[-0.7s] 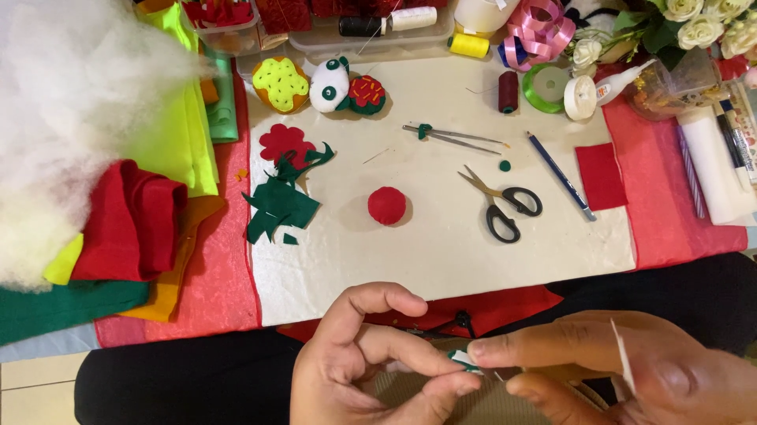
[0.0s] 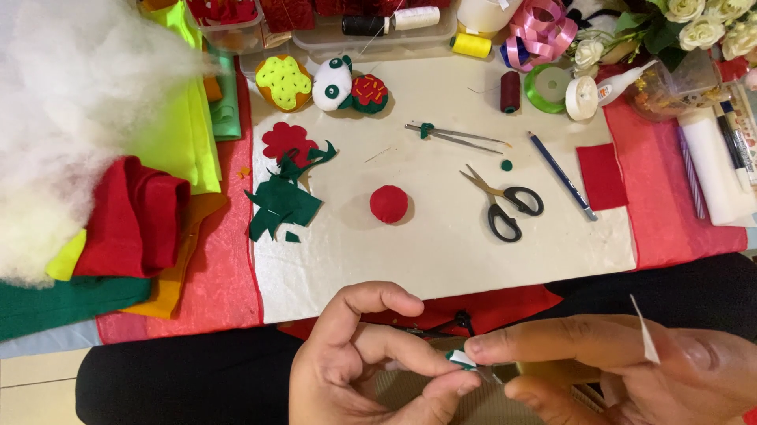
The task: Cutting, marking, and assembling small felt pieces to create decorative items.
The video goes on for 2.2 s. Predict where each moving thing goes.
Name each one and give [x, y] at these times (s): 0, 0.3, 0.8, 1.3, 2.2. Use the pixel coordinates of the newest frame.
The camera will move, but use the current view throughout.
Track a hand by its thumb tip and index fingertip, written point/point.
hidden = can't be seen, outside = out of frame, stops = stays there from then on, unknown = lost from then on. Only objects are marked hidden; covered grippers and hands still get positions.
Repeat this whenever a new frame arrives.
white tape strip: [646, 334] [640, 331] [633, 326] [624, 318] [601, 287]
right hand: [645, 322]/[487, 352] [626, 311]/[487, 350] [630, 312]/[494, 352] [606, 319]/[488, 348] [528, 376]/[617, 296]

